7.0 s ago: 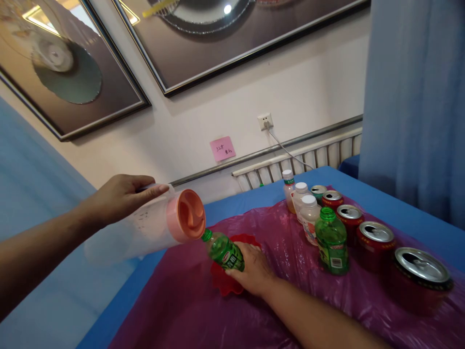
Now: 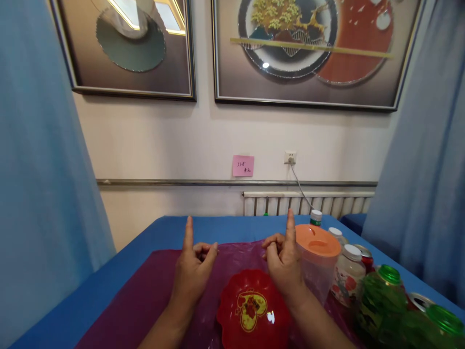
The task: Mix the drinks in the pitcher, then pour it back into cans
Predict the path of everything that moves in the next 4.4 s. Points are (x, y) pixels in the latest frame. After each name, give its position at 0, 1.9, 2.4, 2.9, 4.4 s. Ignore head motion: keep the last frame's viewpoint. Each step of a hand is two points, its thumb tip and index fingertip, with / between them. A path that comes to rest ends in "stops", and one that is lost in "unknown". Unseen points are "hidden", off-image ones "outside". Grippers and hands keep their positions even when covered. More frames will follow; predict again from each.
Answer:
left hand: (217, 242)/(186, 220) (199, 252)/(193, 246) (179, 271)/(171, 258) (217, 310)/(213, 280) (246, 336)/(251, 313)
right hand: (272, 243)/(290, 211) outside outside outside (288, 272)/(290, 280)

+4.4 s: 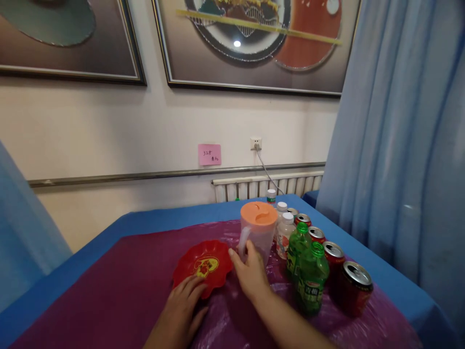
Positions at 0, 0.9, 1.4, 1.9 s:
clear plastic pitcher: (257, 237) (249, 260) (250, 256) (251, 253)
orange pitcher lid: (259, 213) (251, 228) (253, 228) (255, 227)
left hand: (202, 306)/(207, 287) (248, 253)/(258, 212) (249, 237)/(255, 231) (256, 233)/(251, 237)
right hand: (233, 248)/(236, 254) (272, 257)/(262, 269) (269, 258)/(258, 275) (266, 261)/(255, 274)

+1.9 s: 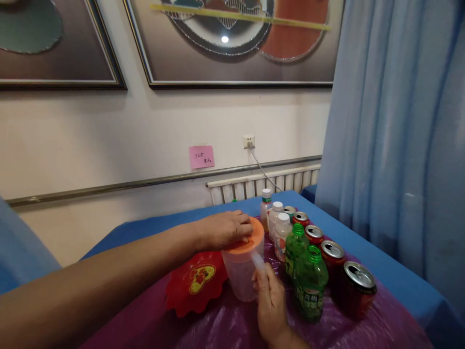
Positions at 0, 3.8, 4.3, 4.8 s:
clear plastic pitcher: (244, 265) (244, 242) stops
orange pitcher lid: (246, 238) (114, 348) stops
green tea bottle: (310, 283) (241, 318) (185, 252) (196, 225)
left hand: (248, 242)/(244, 246) outside/(222, 308) (182, 281)/(177, 249) (176, 244)/(184, 218)
right hand: (261, 271)/(250, 286) (236, 342)/(246, 301) (200, 317)/(198, 319) (201, 322)/(199, 325)

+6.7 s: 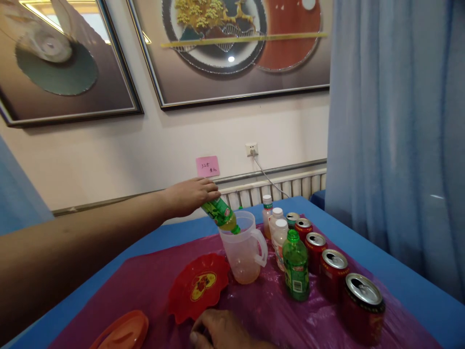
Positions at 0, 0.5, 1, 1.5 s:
green tea bottle: (220, 212) (229, 219) (229, 217) (228, 215)
left hand: (203, 200)/(220, 200) (224, 208)/(235, 212) (223, 204)/(233, 208) (220, 203)/(230, 205)

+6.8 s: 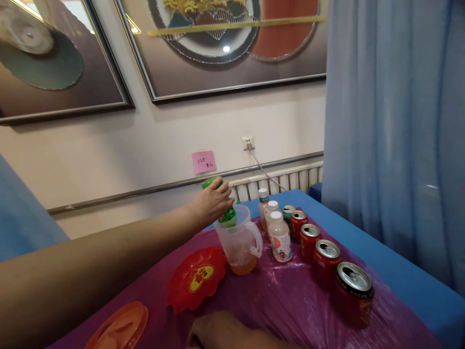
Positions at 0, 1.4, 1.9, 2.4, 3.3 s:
green tea bottle: (221, 204) (65, 289) stops
white-capped peach drink bottle: (280, 238) (280, 238) (279, 241) (241, 318) (218, 344)
right hand: outside (251, 285)/(256, 262) (275, 224)/(275, 215) (241, 290)/(247, 278) (198, 327)/(192, 285)

